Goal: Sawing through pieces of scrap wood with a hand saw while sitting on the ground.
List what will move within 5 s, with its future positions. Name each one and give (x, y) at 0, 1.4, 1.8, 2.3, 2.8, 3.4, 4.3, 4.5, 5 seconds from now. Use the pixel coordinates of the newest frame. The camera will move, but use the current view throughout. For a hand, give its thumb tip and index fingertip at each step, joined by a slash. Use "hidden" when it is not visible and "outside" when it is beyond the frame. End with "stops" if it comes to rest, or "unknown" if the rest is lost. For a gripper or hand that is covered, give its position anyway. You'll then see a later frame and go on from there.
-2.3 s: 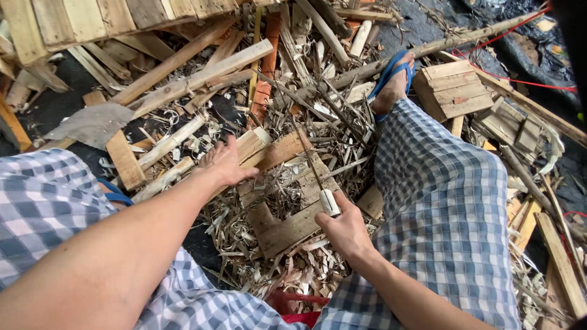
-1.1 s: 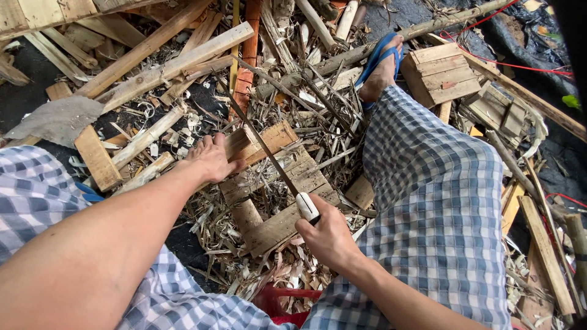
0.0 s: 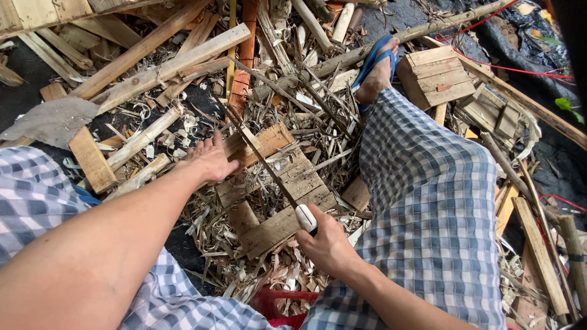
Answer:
hand saw with white and black handle: (285, 192) (285, 196) (285, 192) (288, 192) (279, 179) (271, 173) (277, 191) (276, 192) (279, 166)
stack of thin wooden boards: (204, 165) (191, 175) (189, 173) (192, 173) (193, 174) (195, 179) (189, 175) stops
left hand: (235, 160)/(212, 132) (225, 170)/(221, 153) (226, 169)/(222, 147) (226, 170)/(220, 144) (233, 167)/(225, 147) (226, 165)/(211, 162) (234, 158)/(222, 153) (233, 162)/(221, 156) (220, 152)/(208, 156)
right hand: (302, 233)/(300, 223) (302, 238)/(295, 215) (300, 233)/(298, 228) (301, 230)/(295, 213) (287, 211)/(284, 189) (273, 202)/(271, 184) (285, 229)/(281, 205) (287, 232)/(282, 205) (288, 207)/(282, 188)

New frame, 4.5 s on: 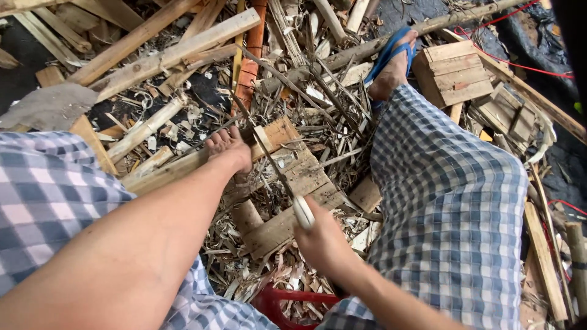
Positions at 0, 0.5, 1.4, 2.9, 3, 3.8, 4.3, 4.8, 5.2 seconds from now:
hand saw with white and black handle: (287, 187) (290, 161) (290, 188) (282, 173) (287, 189) (279, 166) (279, 167) (278, 168) (288, 185)
left hand: (239, 154)/(227, 147) (227, 143)/(215, 147) (228, 161)/(222, 144) (231, 152)/(219, 150) (241, 150)/(225, 146) (235, 162)/(221, 149) (228, 154)/(216, 153) (226, 155)/(220, 155) (234, 166)/(227, 146)
right hand: (297, 228)/(292, 200) (298, 202)/(293, 182) (306, 232)/(299, 202) (288, 206)/(283, 187) (299, 228)/(292, 205) (285, 201)/(281, 177) (291, 200)/(286, 175) (289, 200)/(284, 187) (299, 223)/(293, 198)

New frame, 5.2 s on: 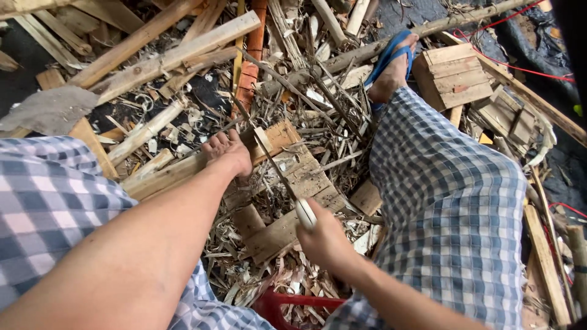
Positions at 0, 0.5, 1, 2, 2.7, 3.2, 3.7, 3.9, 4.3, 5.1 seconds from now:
left hand: (235, 168)/(228, 148) (241, 171)/(228, 146) (243, 175)/(226, 149) (231, 165)/(227, 142) (239, 169)/(231, 148) (219, 155)/(204, 155) (221, 156)/(206, 141) (223, 156)/(222, 159) (229, 157)/(224, 150) (233, 164)/(225, 143)
right hand: (300, 227)/(293, 202) (296, 229)/(295, 208) (299, 232)/(295, 205) (300, 226)/(293, 198) (289, 214)/(285, 193) (308, 232)/(303, 203) (308, 250)/(301, 214) (307, 242)/(303, 207) (308, 245)/(303, 212) (304, 225)/(296, 195)

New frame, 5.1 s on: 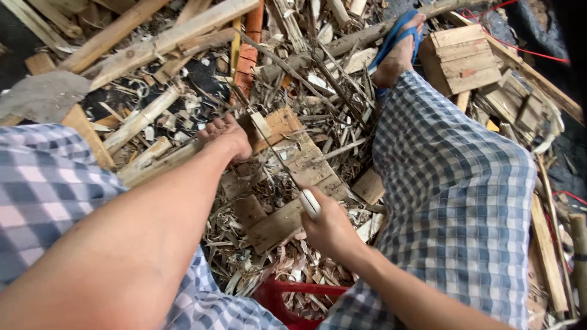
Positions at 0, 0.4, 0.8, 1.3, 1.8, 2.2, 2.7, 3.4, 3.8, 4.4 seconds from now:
hand saw with white and black handle: (293, 179) (296, 196) (286, 183) (287, 183) (286, 178) (275, 156) (278, 155) (300, 190) (287, 180) (297, 191)
left hand: (230, 158)/(221, 136) (223, 154)/(216, 144) (221, 154)/(213, 147) (222, 151)/(208, 145) (226, 162)/(217, 143) (219, 154)/(210, 151) (239, 163)/(223, 136) (225, 157)/(213, 137) (217, 160)/(208, 142) (215, 156)/(205, 153)
right hand: (301, 217)/(293, 187) (313, 237)/(302, 202) (304, 223)/(294, 197) (301, 218)/(293, 200) (299, 217)/(291, 196) (282, 186)/(277, 167) (281, 185)/(275, 168) (314, 232)/(300, 201) (298, 215)/(289, 191) (308, 231)/(299, 205)

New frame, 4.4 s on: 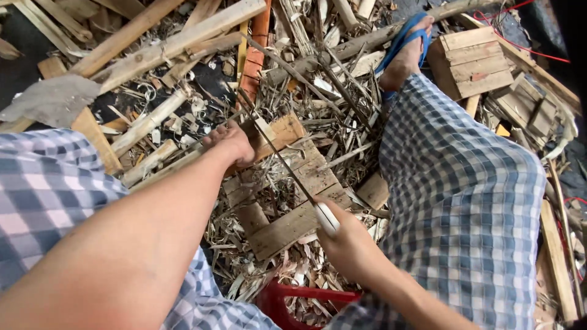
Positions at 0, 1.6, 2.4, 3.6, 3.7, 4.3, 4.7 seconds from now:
hand saw with white and black handle: (304, 190) (308, 201) (279, 155) (309, 196) (302, 183) (295, 173) (302, 193)
left hand: (224, 154)/(214, 151) (216, 153)/(210, 144) (237, 148)/(214, 146) (239, 165)/(228, 131) (238, 165)/(228, 135) (239, 164)/(227, 134) (235, 157)/(210, 145)
right hand: (315, 230)/(306, 203) (328, 246)/(313, 205) (291, 179)/(278, 155) (324, 233)/(311, 209) (309, 217)/(299, 191) (298, 204)/(290, 179) (313, 229)/(302, 197)

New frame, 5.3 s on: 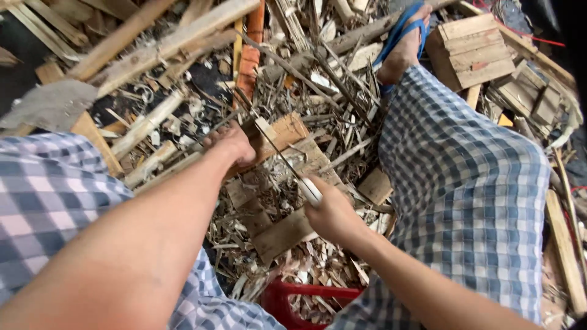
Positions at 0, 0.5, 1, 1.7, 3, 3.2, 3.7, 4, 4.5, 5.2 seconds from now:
hand saw with white and black handle: (296, 173) (332, 183) (335, 171) (364, 223) stops
stack of thin wooden boards: (200, 159) (204, 155) (246, 105) (239, 156) (269, 180) (267, 168) (231, 122) (241, 115) (238, 112) (225, 110)
left hand: (240, 162)/(226, 133) (239, 155)/(219, 124) (286, 90)/(242, 47) (246, 112)/(238, 92) (271, 88)/(289, 92) (264, 74)/(277, 76) (161, 28)/(173, 30) (175, 36)/(181, 40) (162, 41)/(164, 43) (153, 38)/(163, 43)
right hand: (302, 207)/(293, 179) (327, 217)/(328, 176) (341, 235)/(343, 184) (259, 224)/(258, 205) (272, 231)/(268, 229) (277, 216)/(267, 215) (327, 220)/(278, 190) (346, 207)/(292, 181) (346, 169)/(286, 158) (328, 177)/(287, 168)

